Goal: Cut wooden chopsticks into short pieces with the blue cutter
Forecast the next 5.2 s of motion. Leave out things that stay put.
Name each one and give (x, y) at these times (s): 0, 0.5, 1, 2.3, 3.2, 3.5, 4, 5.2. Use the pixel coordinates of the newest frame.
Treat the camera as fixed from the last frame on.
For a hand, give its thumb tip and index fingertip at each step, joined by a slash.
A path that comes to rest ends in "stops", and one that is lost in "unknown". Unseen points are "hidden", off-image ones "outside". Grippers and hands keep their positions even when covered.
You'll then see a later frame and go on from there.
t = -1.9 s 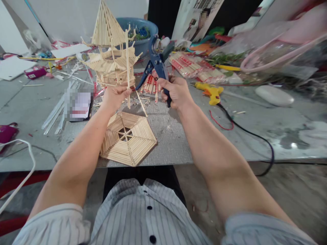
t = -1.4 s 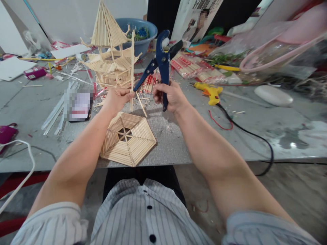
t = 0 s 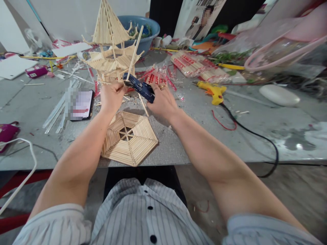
blue cutter: (140, 87) (137, 89) (137, 90) (169, 61) (135, 90) (136, 88) (142, 81) (146, 77)
wooden chopsticks: (133, 58) (139, 60) (135, 62) (125, 74) (123, 69) (129, 67) (123, 74) (120, 53)
left hand: (126, 88)/(126, 90) (127, 90)/(126, 91) (129, 91)/(126, 92) (131, 87)/(129, 90) (133, 88)/(131, 89) (137, 91)/(135, 91) (132, 84)/(132, 87) (129, 86)/(128, 88)
right hand: (146, 102)/(147, 85) (145, 104)/(145, 88) (147, 104)/(145, 93) (152, 84)/(157, 84) (133, 108)/(138, 91) (133, 108)/(138, 91) (136, 105)/(143, 87) (144, 98)/(148, 82)

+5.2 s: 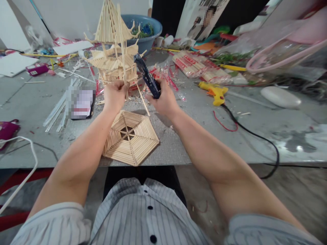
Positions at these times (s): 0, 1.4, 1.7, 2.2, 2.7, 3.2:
blue cutter: (148, 76) (139, 89) (140, 90) (140, 92) (139, 94) (141, 98)
wooden chopsticks: (123, 52) (150, 66) (148, 67) (146, 70) (144, 74) (129, 95)
left hand: (131, 85)/(129, 87) (129, 91)/(130, 91) (129, 92)/(130, 94) (130, 94)/(130, 99) (129, 98)/(130, 101) (127, 99)/(127, 104)
right hand: (145, 98)/(150, 81) (150, 105)/(149, 92) (151, 104)/(149, 97) (149, 105)/(151, 100) (149, 106)/(152, 102) (146, 107)/(151, 104)

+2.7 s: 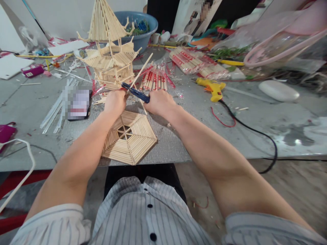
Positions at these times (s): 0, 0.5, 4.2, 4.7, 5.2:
blue cutter: (136, 93) (138, 96) (153, 94) (155, 79) (149, 79)
wooden chopsticks: (139, 73) (126, 94) hidden hidden (117, 81)
right hand: (146, 105)/(149, 100) (143, 105)/(149, 102) (146, 103)/(157, 93) (151, 94)/(157, 84) (148, 95)/(152, 84)

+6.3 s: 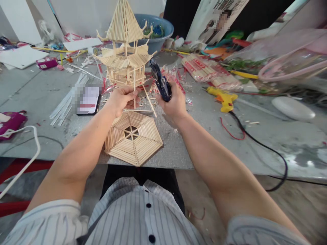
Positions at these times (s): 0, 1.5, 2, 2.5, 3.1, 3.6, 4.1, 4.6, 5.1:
blue cutter: (160, 80) (161, 82) (142, 92) (144, 90) (174, 71) (172, 72) (160, 78) (148, 90) (147, 92)
wooden chopsticks: (135, 90) (131, 85) (137, 102) (141, 102) (144, 96) (149, 103) (145, 99) (136, 91) (136, 93)
left hand: (138, 91)/(140, 92) (130, 94)/(134, 95) (138, 95)/(142, 90) (143, 97)/(145, 93) (148, 105)/(150, 103) (153, 108)/(154, 109) (148, 104)/(147, 104) (142, 94)/(142, 94) (143, 95)/(143, 95)
right hand: (154, 96)/(162, 83) (154, 97)/(162, 84) (139, 109)/(146, 89) (141, 105)/(148, 88) (151, 93)/(155, 93) (147, 96)/(154, 96) (145, 101)/(151, 94) (140, 111)/(145, 91) (141, 110)/(145, 92)

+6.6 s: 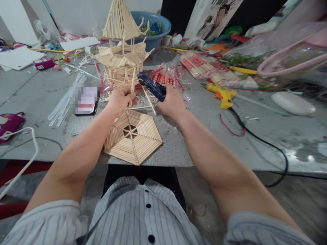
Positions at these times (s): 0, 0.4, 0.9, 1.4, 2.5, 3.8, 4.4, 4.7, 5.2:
blue cutter: (152, 86) (148, 91) (149, 92) (152, 92) (151, 91) (146, 92) (155, 87) stops
wooden chopsticks: (133, 86) (137, 94) (138, 95) (139, 96) (138, 92) (136, 93) (129, 95) hidden hidden
left hand: (136, 95)/(137, 95) (140, 101)/(140, 99) (139, 100)/(139, 103) (142, 101)/(140, 105) (142, 96)/(142, 100) (137, 98)/(139, 102) (130, 98)/(129, 102) (128, 101)/(128, 102) (129, 101)/(130, 98)
right hand: (155, 101)/(158, 88) (155, 104)/(152, 91) (158, 107)/(149, 97) (160, 106)/(150, 98) (153, 103)/(157, 103) (146, 101)/(154, 104) (158, 99)/(163, 91) stops

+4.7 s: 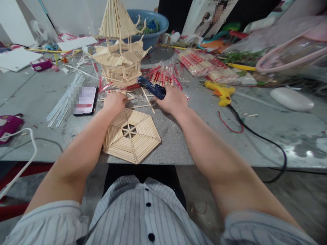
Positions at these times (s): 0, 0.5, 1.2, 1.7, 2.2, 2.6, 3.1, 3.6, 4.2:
short wooden stick piece: (141, 106) (141, 106) (141, 107) (128, 99) (128, 98) (127, 97) (127, 96) (126, 93) (130, 91)
left hand: (126, 101)/(126, 101) (127, 100)/(128, 97) (136, 107)/(133, 107) (127, 99)/(128, 100) (131, 107)/(126, 106) (124, 105)/(126, 105) (124, 102)/(127, 101) (127, 99)/(129, 97) (130, 104)/(131, 104)

